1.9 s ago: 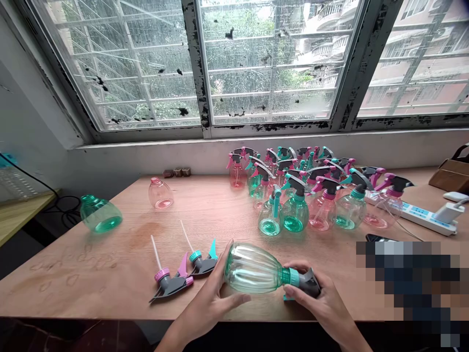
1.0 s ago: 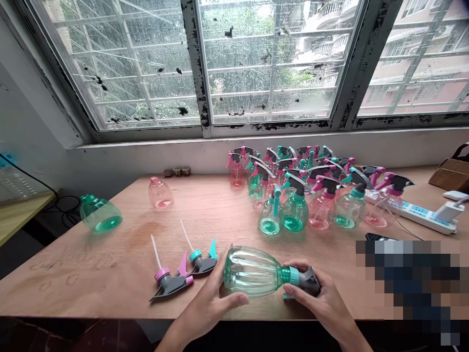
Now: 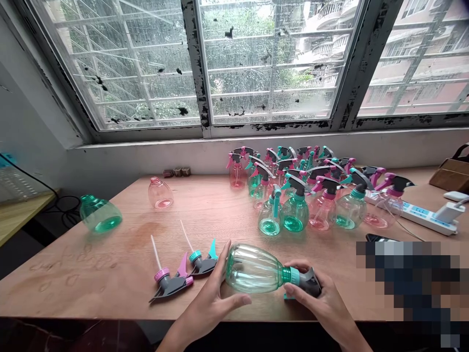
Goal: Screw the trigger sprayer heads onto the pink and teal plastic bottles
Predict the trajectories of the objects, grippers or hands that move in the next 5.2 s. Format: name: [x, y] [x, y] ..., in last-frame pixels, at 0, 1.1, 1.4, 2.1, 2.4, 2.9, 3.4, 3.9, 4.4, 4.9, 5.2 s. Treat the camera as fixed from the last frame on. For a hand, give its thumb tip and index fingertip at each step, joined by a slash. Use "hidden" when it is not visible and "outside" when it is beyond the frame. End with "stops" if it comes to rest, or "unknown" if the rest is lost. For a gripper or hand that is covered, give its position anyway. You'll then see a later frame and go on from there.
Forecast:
teal spray bottle with trigger head: [267, 271] [268, 270] [295, 277] [272, 271] stops
right hand: [286, 283]/[285, 273] [290, 281]/[292, 273] [300, 290]/[299, 279] [293, 285]/[293, 272] [288, 286]/[288, 275] [289, 285]/[288, 273] stops

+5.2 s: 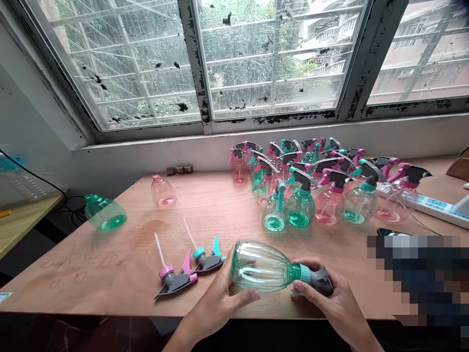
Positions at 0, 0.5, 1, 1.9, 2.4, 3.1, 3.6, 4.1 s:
left hand: [257, 291]/[239, 240] [251, 289]/[237, 240] [254, 294]/[236, 241] [256, 301]/[232, 238] [254, 295]/[238, 240] [251, 277]/[246, 241] [245, 272]/[243, 244] [245, 271]/[243, 259]
right hand: [295, 280]/[295, 268] [294, 281]/[294, 269] [295, 280]/[294, 269] [293, 282]/[289, 275] [295, 276]/[291, 277] [296, 272]/[293, 278] [295, 272]/[292, 275] [297, 272]/[294, 271]

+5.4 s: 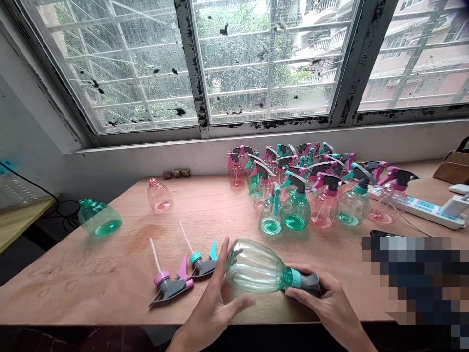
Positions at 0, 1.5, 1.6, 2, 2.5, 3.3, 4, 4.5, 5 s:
teal spray bottle with trigger head: [267, 271] hidden [241, 185] [243, 178] [239, 180] stops
pink plastic bottle: [159, 196] [159, 196] [159, 196] [159, 196] [159, 196] [129, 231] [126, 203] [242, 256] [243, 259]
pink and grey trigger sprayer head: [171, 287] [171, 287] [171, 287] [171, 287] [171, 287] [171, 287] [148, 321] [352, 255] [348, 263]
right hand: [286, 289]/[283, 271] [304, 264]/[294, 260] [303, 266]/[293, 263] [299, 267]/[289, 267] [291, 268]/[283, 274] [192, 348]/[186, 298] [164, 325]/[149, 306] [347, 254]/[361, 230] [346, 264]/[349, 245]

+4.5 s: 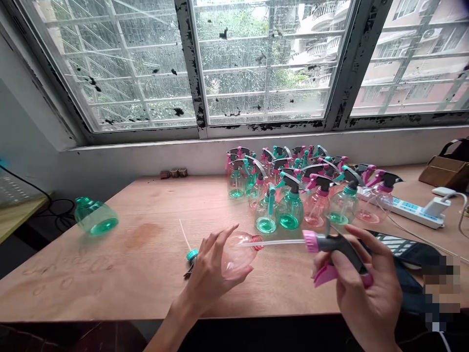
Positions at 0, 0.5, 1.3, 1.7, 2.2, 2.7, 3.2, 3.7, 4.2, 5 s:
pink plastic bottle: [237, 252] [239, 256] [249, 263] [253, 262] [253, 269] [255, 269] stops
pink and grey trigger sprayer head: [337, 249] [335, 258] [295, 275] [299, 275] [300, 277] [301, 277] stops
left hand: [247, 264]/[239, 228] [249, 274]/[242, 240] [250, 280]/[230, 240] [250, 283]/[227, 239] [252, 297]/[229, 240] [254, 303]/[229, 240] [253, 301]/[231, 240] [251, 298]/[230, 241] stops
right hand: [332, 249]/[345, 227] [333, 258]/[337, 241] [281, 278]/[275, 260] [282, 272]/[282, 271] [283, 276]/[284, 272] [283, 275]/[285, 274] [285, 273]/[285, 273] [284, 274]/[286, 273] [285, 272]/[285, 273] [285, 268]/[285, 269]

